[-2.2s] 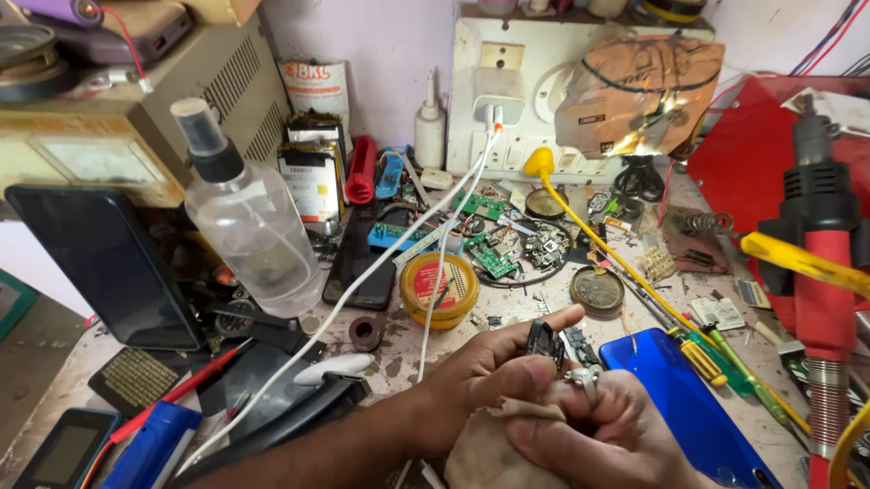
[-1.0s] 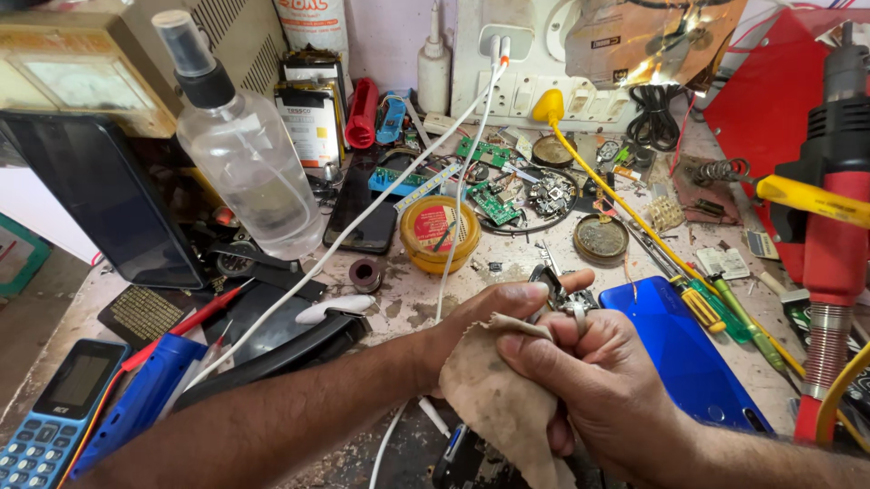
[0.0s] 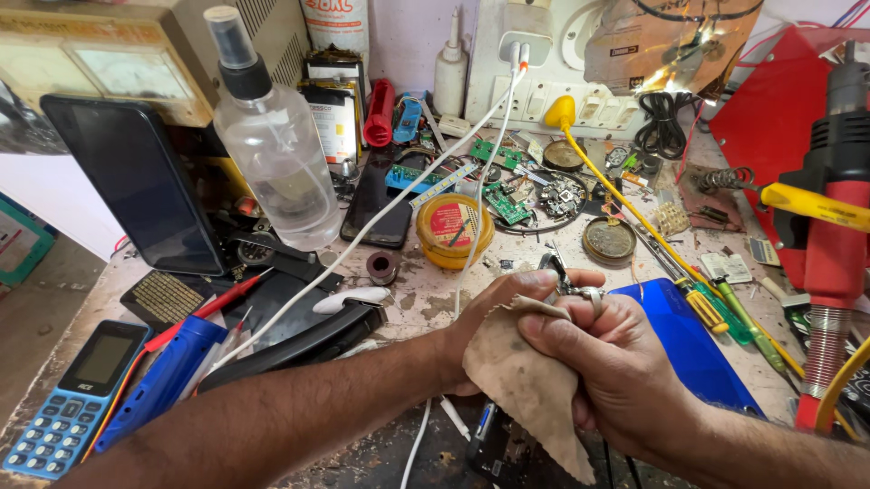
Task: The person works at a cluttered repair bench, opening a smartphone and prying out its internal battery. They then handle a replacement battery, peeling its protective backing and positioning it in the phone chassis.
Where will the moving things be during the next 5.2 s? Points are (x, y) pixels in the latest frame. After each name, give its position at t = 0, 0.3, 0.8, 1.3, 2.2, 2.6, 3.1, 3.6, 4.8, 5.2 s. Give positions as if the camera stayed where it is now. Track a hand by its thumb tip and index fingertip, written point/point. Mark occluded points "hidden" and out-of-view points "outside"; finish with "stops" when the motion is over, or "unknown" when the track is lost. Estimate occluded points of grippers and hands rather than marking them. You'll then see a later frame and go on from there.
opened smartphone with exposed battery: (517, 369) (516, 368) (502, 289) (508, 268) (525, 420) (525, 378) (461, 323) (480, 347) (471, 317) (546, 371)
beige cleaning cloth: (525, 374) (523, 372) (567, 264) (566, 273) (595, 293) (613, 292) (583, 352) (622, 308) (586, 368) (668, 301)
left hand: (542, 273)/(598, 283) (540, 272)/(590, 275) (496, 210)/(507, 159) (498, 206)/(481, 130) (442, 266)/(574, 325) (443, 291)/(583, 322) (412, 288)/(479, 262) (434, 319)/(498, 269) (338, 294)/(504, 262) (495, 386)/(505, 338)
right hand: (538, 324)/(536, 352) (541, 323)/(536, 346) (607, 243)/(570, 251) (614, 261)/(578, 259) (651, 350)/(633, 329) (620, 304)/(617, 277) (581, 301)/(558, 318) (676, 268)/(603, 274) (569, 343)/(567, 325) (620, 305)/(629, 282)

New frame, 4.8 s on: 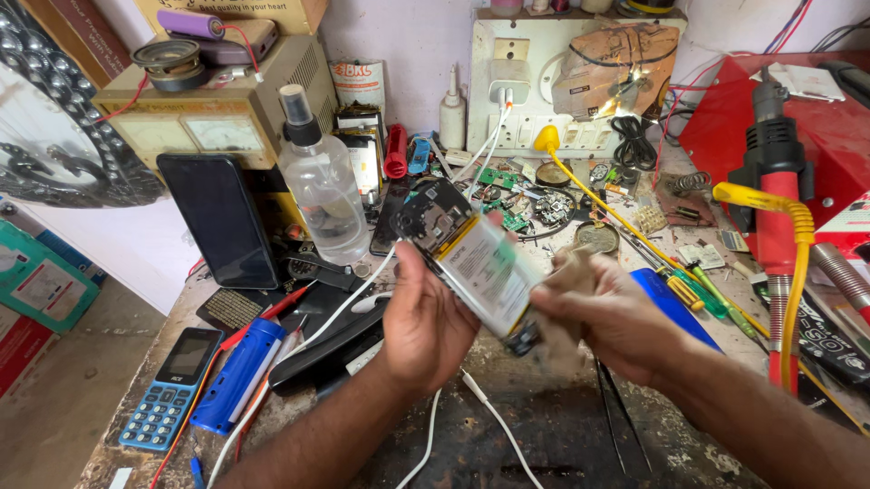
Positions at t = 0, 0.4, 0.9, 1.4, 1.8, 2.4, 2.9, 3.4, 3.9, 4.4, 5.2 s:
opened smartphone with exposed battery: (476, 266) (534, 307) (530, 370) (497, 325) (490, 312) (508, 297) (518, 301) (523, 302) (526, 306) (529, 308) (534, 320)
beige cleaning cloth: (564, 306) (619, 252) (598, 283) (574, 261) (557, 254) (541, 285) (554, 311) (563, 334) (566, 318) (560, 320) (567, 385)
left hand: (391, 241)/(494, 222) (494, 305)/(502, 285) (510, 353)/(563, 346) (486, 288)/(535, 299) (486, 275)/(524, 307) (509, 284)/(492, 223) (524, 295)/(491, 221) (538, 314)/(493, 216) (542, 317)/(501, 217) (545, 323)/(503, 216) (541, 330)/(521, 230)
right hand: (549, 287)/(549, 278) (584, 258)/(591, 243) (565, 292)/(580, 276) (616, 230)/(575, 232) (578, 247)/(589, 257) (559, 285)/(536, 257) (553, 295)/(534, 287) (559, 301)/(543, 296) (582, 285)/(560, 286) (561, 302)/(540, 283) (551, 321)/(547, 353)

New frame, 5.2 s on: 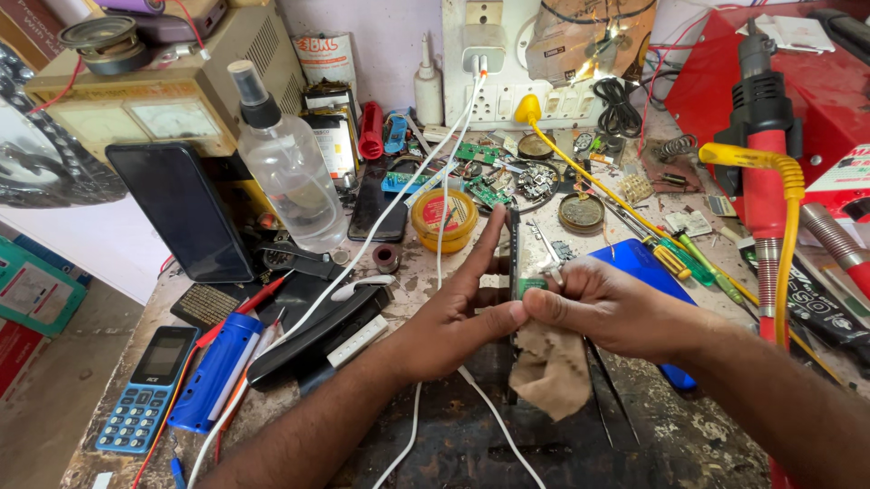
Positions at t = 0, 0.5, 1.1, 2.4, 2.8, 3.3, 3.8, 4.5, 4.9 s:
opened smartphone with exposed battery: (514, 302) (472, 273) (489, 282) (510, 307) (513, 322) (494, 343) (491, 357) (498, 357) (525, 369)
beige cleaning cloth: (551, 367) (569, 233) (522, 277) (565, 351) (570, 367) (539, 412) (543, 415) (536, 426) (577, 428)
left hand: (519, 312)/(496, 208) (456, 255)/(468, 204) (493, 283)/(460, 193) (527, 336)/(499, 197) (522, 343)/(509, 211) (529, 313)/(528, 238) (509, 316)/(521, 267) (510, 339)/(540, 262) (543, 315)/(570, 257)
right hand: (532, 302)/(530, 335) (589, 212)/(579, 208) (556, 276)/(531, 218) (536, 305)/(528, 317) (527, 314)/(537, 335) (497, 357)/(497, 361) (503, 363)/(525, 377) (519, 388)/(545, 391) (548, 344)/(558, 363)

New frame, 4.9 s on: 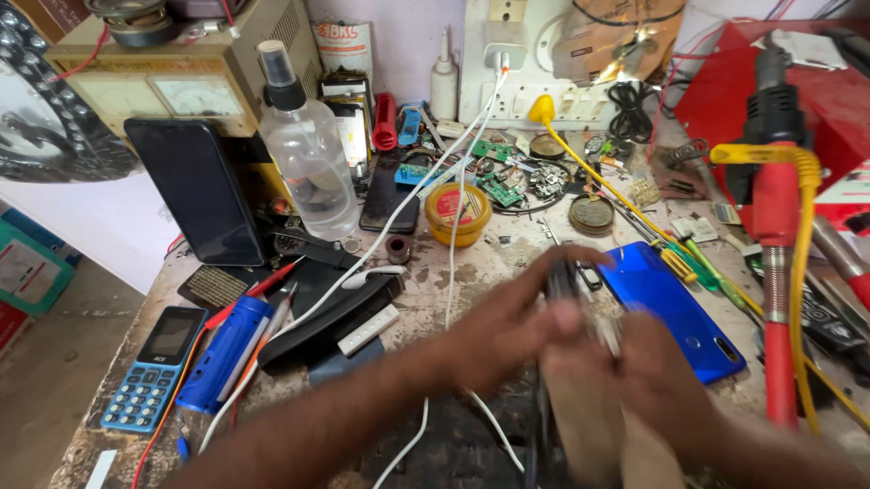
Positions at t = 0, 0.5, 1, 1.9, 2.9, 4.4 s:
opened smartphone with exposed battery: (551, 364) (518, 314) (515, 307) (507, 312) (484, 254) (538, 273)
beige cleaning cloth: (595, 424) (555, 372) (541, 345) (539, 334) (572, 297) (572, 297)
left hand: (584, 309)/(604, 255) (551, 258)/(573, 207) (535, 240)/(568, 202) (525, 236)/(574, 234) (494, 199)/(489, 142) (546, 254)/(559, 178)
right hand: (568, 342)/(576, 360) (532, 306)/(570, 327) (521, 291)/(536, 321) (521, 279)/(519, 304) (532, 235)/(534, 206) (528, 298)/(551, 311)

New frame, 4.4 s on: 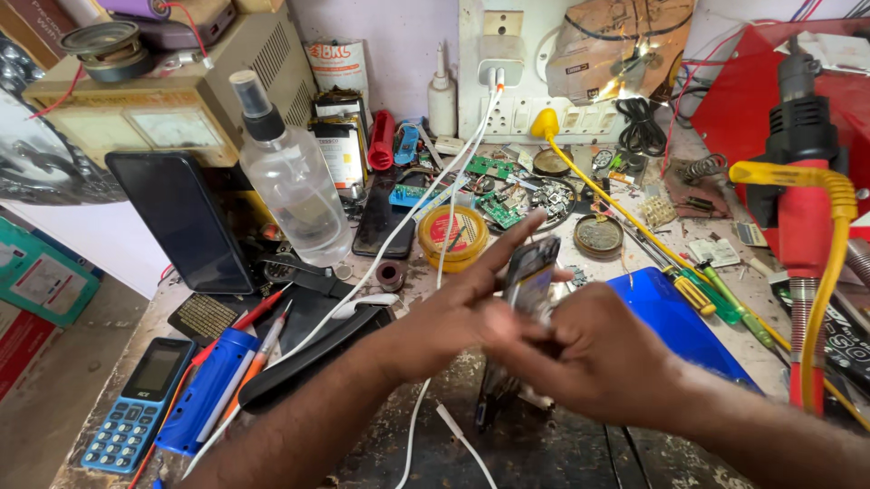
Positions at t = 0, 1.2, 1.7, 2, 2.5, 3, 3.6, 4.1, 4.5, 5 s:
opened smartphone with exposed battery: (514, 330) (520, 370) (514, 373) (510, 375) (496, 355) (513, 381) (517, 348) (517, 363) (516, 375) (513, 381)
left hand: (511, 320)/(542, 216) (523, 326)/(580, 277) (516, 301)/(572, 266) (519, 295)/(568, 259) (524, 309)/(548, 236) (516, 304)/(573, 262) (513, 282)/(556, 251) (540, 376)/(580, 324) (531, 375)/(591, 346) (525, 379)/(584, 327)
right hand: (505, 356)/(532, 371) (506, 393)/(528, 438) (512, 360)/(534, 411) (512, 346)/(529, 395) (500, 360)/(519, 391) (509, 364)/(538, 418) (513, 326)/(531, 374) (525, 323)/(549, 382) (532, 336)/(535, 394) (533, 348)/(543, 400)

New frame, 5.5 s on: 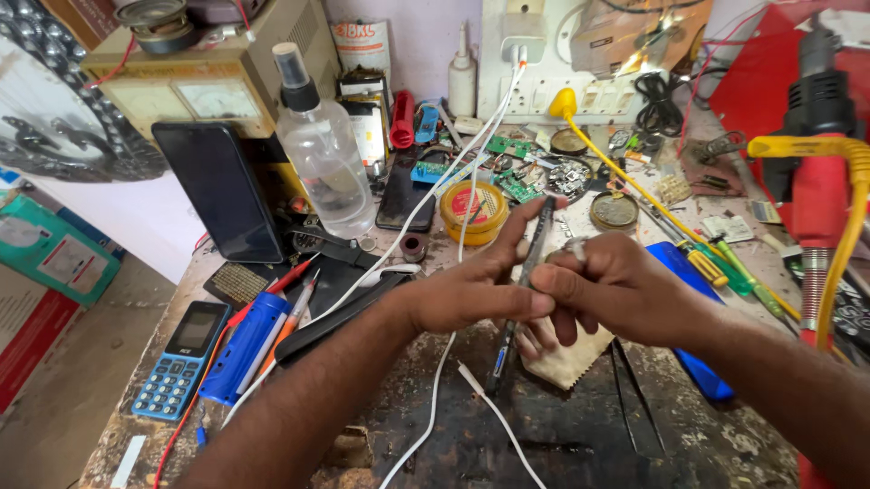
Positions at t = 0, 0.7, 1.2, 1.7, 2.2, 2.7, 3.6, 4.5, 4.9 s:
opened smartphone with exposed battery: (522, 295) (553, 344) (547, 342) (554, 360) (560, 367) (548, 324) (553, 301) (522, 280) (512, 272)
left hand: (543, 304)/(545, 201) (566, 363)/(612, 228) (554, 354)/(598, 245) (592, 345)/(628, 255) (571, 334)/(616, 254) (558, 288)/(576, 198) (588, 318)/(559, 215) (491, 217)/(590, 260) (482, 210)/(576, 232)
right hand: (545, 278)/(557, 319) (573, 324)/(584, 379) (564, 323)/(576, 369) (552, 375)/(582, 383) (551, 378)/(570, 411) (556, 321)/(573, 358) (565, 269)/(566, 304) (704, 216)/(676, 274) (683, 205)/(662, 253)

